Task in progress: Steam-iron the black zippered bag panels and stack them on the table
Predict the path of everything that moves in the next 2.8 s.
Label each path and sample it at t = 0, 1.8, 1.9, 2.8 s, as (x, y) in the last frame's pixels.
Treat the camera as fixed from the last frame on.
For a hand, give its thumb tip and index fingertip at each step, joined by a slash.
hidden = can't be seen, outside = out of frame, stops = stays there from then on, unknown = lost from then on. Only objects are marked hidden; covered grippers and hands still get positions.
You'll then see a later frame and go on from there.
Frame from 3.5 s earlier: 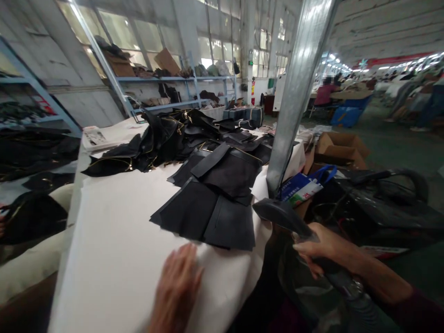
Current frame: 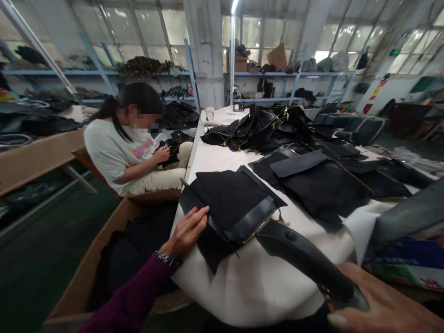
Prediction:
black handheld steamer-like tool: (309, 262) (298, 260) (287, 259) (317, 228)
black zippered bag panel: (229, 211) (222, 217) (222, 216) (228, 217)
left hand: (201, 224)/(211, 220) (205, 231)/(214, 230) (204, 231)/(213, 229) (220, 232)/(226, 228)
right hand: (325, 311)/(322, 298) (330, 309)/(311, 282) (317, 303)/(297, 274) (323, 262)/(339, 278)

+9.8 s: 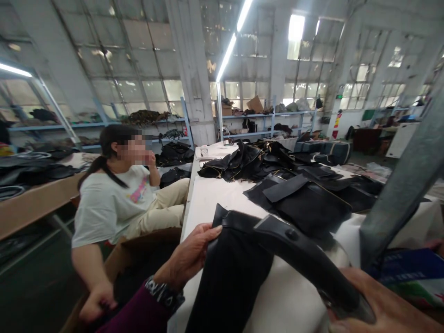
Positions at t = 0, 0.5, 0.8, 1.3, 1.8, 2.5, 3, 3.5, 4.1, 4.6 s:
black handheld steamer-like tool: hidden (263, 249) (264, 233) (259, 266) (273, 281) (295, 279) (306, 267) (284, 248) (277, 245) (277, 248)
black zippered bag panel: (230, 277) (230, 277) (224, 285) (213, 321) (212, 324) (197, 318) (199, 283) (211, 276) (225, 268) (226, 273)
left hand: (225, 229)/(224, 231) (224, 238)/(232, 226) (221, 244)/(228, 229) (214, 253)/(219, 240) (206, 249)/(213, 242) (189, 264)/(194, 259) (210, 234)/(215, 223) unknown

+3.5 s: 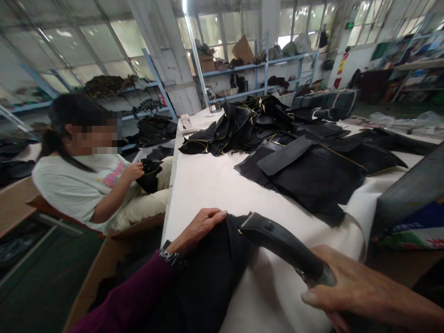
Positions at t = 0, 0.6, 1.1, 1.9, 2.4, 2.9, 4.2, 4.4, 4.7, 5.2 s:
black handheld steamer-like tool: (286, 245) (276, 244) (276, 251) (319, 247) (276, 277) (227, 311) (256, 223) (276, 221) (297, 219) (269, 232)
black zippered bag panel: (189, 292) (206, 281) (207, 289) (175, 297) (182, 285) (216, 298) (231, 298) (251, 290) (246, 276) (243, 279)
right hand: (309, 304)/(310, 292) (300, 298)/(298, 279) (298, 315)/(297, 289) (331, 311)/(338, 303) unknown

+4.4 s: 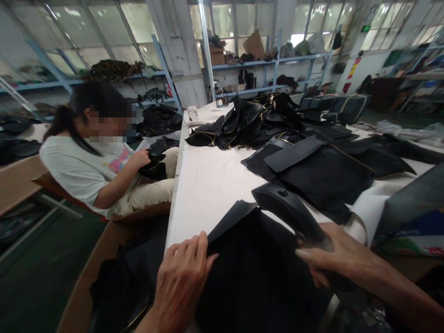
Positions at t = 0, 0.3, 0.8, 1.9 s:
black handheld steamer-like tool: (293, 211) (313, 211) (285, 221) (304, 216)
black zippered bag panel: (260, 276) (257, 262) (256, 264) (234, 249)
left hand: (213, 253)/(209, 234) (245, 216)/(250, 212) (245, 219)/(248, 202) (189, 205)/(193, 199)
right hand: (297, 253)/(309, 264) (323, 252)/(331, 267) (298, 266)/(301, 268) (308, 278)/(337, 290)

